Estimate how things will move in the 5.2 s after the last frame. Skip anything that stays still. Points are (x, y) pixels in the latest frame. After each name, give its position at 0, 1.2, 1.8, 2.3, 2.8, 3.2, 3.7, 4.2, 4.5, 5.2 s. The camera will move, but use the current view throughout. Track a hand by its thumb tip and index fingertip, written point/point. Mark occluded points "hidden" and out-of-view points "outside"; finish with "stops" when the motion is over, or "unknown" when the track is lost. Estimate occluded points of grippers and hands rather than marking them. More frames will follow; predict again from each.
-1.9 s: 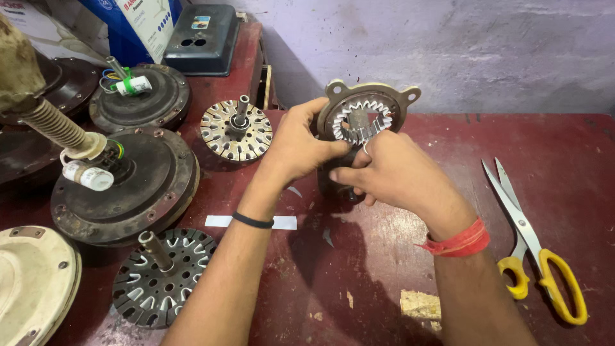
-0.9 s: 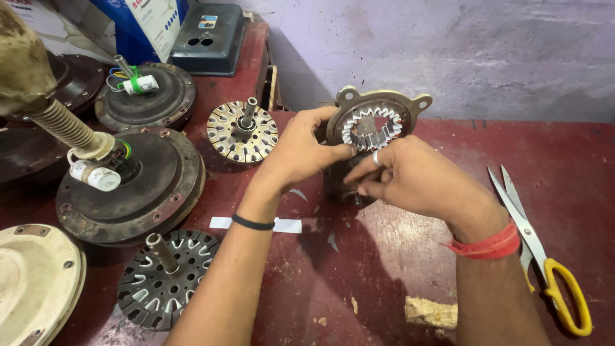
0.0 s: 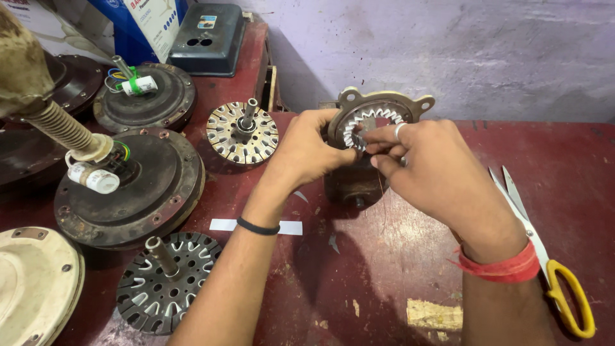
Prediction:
thin copper wire: hidden (378, 167) (356, 234) (375, 176) (385, 180) (405, 169) (382, 164) (379, 153) (371, 153) (374, 157)
right hand: (379, 160)/(371, 138) (421, 208)/(396, 192) (385, 184)/(377, 177) (381, 142)/(374, 123) (387, 166)/(387, 161) (450, 178)/(453, 181) (386, 172)/(398, 169) (387, 148)/(391, 138) (383, 149)/(377, 144) (384, 153)/(381, 144)

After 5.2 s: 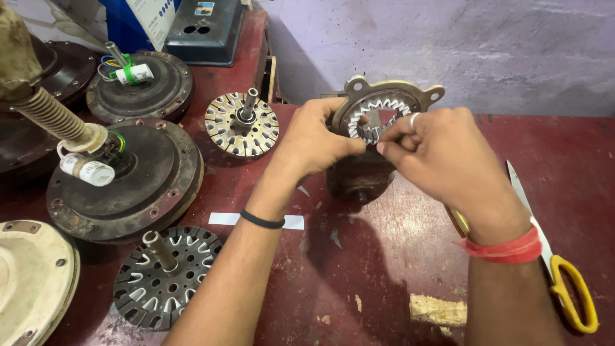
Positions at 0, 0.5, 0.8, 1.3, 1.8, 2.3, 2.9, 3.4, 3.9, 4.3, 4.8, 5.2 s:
thin copper wire: (376, 151) (369, 179) (370, 164) (355, 195) (360, 208) (360, 210) (353, 207) (349, 211) (348, 195) (347, 182) (346, 166) hidden
left hand: (362, 145)/(361, 124) (365, 154)/(369, 119) (366, 193)/(331, 196) (369, 151)/(354, 180) (370, 141)/(358, 173) (371, 142)/(360, 175) (363, 137)/(348, 184) (375, 164)/(346, 188) (378, 185)/(354, 165) (367, 178)/(358, 152) (361, 178)/(367, 146) (367, 197)/(373, 168)
right hand: (386, 146)/(383, 138) (377, 140)/(379, 126) (376, 138)/(376, 129) (392, 153)/(401, 134) (391, 143)/(385, 104) (398, 153)/(377, 113) (388, 157)/(369, 115) (391, 156)/(371, 111) (392, 157)/(368, 103) (394, 154)/(371, 100) (388, 156)/(369, 114) (392, 152)/(374, 106)

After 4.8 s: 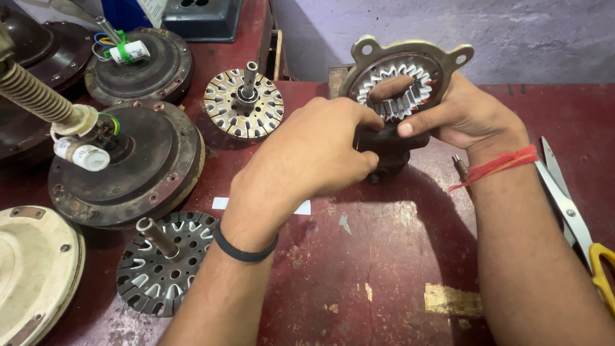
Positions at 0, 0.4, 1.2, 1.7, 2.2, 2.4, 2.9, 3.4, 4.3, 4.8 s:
thin copper wire: (357, 146) hidden hidden hidden (372, 170) (372, 170) (360, 170) (357, 175) (362, 149) (365, 135)
left hand: (373, 159)/(380, 124) (380, 180)/(387, 148) (380, 170)/(375, 152) (389, 179)/(354, 203) (349, 115)/(321, 76) (378, 107)/(371, 71) (373, 127)/(373, 91) (377, 143)/(378, 87) (381, 125)/(338, 73) (366, 155)/(348, 157)
right hand: (404, 135)/(383, 89) (408, 130)/(389, 80) (411, 126)/(391, 87) (399, 135)/(381, 93) (412, 144)/(382, 94) (410, 135)/(392, 67) (398, 127)/(384, 72) (390, 130)/(383, 79) (384, 128)/(381, 94) (382, 127)/(377, 92)

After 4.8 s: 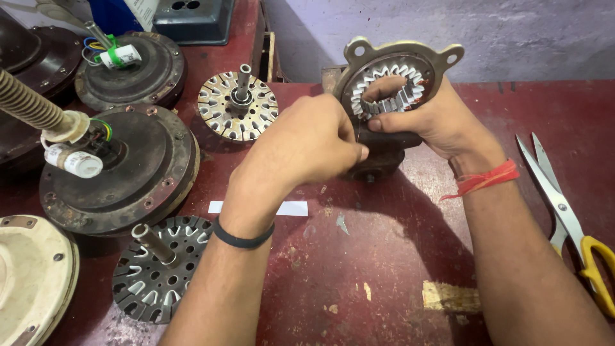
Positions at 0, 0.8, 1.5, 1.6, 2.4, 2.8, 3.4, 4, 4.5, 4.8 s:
round metal motor stator with white slot liners: (388, 87) (398, 97) (397, 103) (389, 108) (366, 123) (367, 115) (369, 112) stops
thin copper wire: (359, 135) (359, 182) (359, 193) (354, 189) (337, 189) (347, 179) hidden hidden (359, 145) (378, 138)
left hand: (361, 155)/(343, 157) (376, 132)/(378, 97) (376, 130)/(370, 105) (371, 134)/(366, 110) (351, 151)/(351, 125) (352, 144)/(352, 118) (356, 137)/(354, 116) (354, 132)/(354, 111) (354, 137)/(355, 112) (357, 138)/(355, 112)
right hand: (376, 127)/(371, 92) (390, 138)/(386, 94) (392, 136)/(385, 110) (384, 138)/(379, 112) (394, 175)/(412, 153) (350, 210)/(342, 211) (406, 340)/(385, 345) (382, 165)/(376, 148) (362, 150)/(367, 146) (388, 139)/(393, 136)

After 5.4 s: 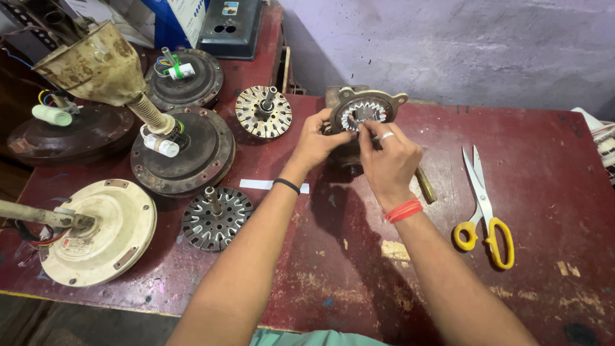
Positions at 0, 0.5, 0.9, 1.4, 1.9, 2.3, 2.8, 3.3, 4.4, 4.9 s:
thin copper wire: (360, 125) (370, 148) (364, 129) (356, 124) (356, 132) (355, 134) (350, 132) (353, 146) (346, 161) (348, 160)
left hand: (351, 134)/(352, 116) (355, 137)/(352, 119) (353, 134)/(351, 114) (352, 136)/(348, 109) (351, 138)/(354, 119) (355, 138)/(346, 105) (350, 137)/(348, 109) (356, 140)/(354, 115) (351, 139)/(348, 111) (349, 139)/(348, 121)
right hand: (362, 128)/(366, 124) (372, 159)/(367, 162) (364, 134)/(368, 131) (357, 127)/(358, 127) (357, 132)/(360, 122) (359, 136)/(362, 136) (352, 133)/(355, 130) (356, 149)/(358, 146) (349, 161)/(351, 157) (359, 141)/(384, 102)

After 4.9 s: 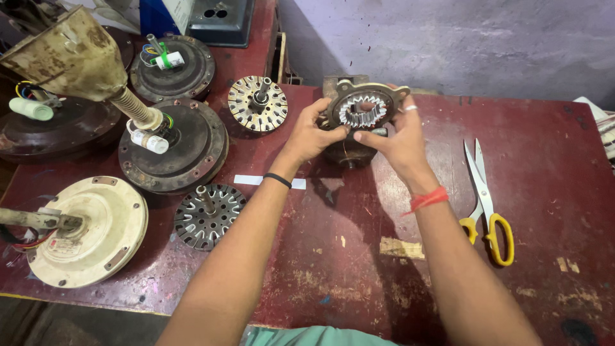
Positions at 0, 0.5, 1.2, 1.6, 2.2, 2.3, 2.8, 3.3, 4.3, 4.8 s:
thin copper wire: (346, 152) (348, 154) (348, 148) (362, 136) (360, 143) (371, 141) (370, 112) (362, 118) (355, 123) (351, 124)
left hand: (347, 130)/(346, 111) (349, 128)/(347, 104) (348, 122)/(343, 98) (349, 123)/(344, 95) (351, 124)/(348, 96) (352, 123)/(349, 96) (353, 124)/(350, 98) (354, 125)/(351, 99) (353, 125)/(353, 97) (353, 127)/(354, 106)
right hand: (357, 133)/(384, 92) (356, 123)/(369, 96) (353, 119)/(368, 91) (378, 132)/(397, 120) (370, 154)/(371, 160) (382, 147)/(379, 152) (380, 113)/(375, 114) (365, 119)/(366, 112) (358, 123)/(361, 120) (354, 126)/(358, 119)

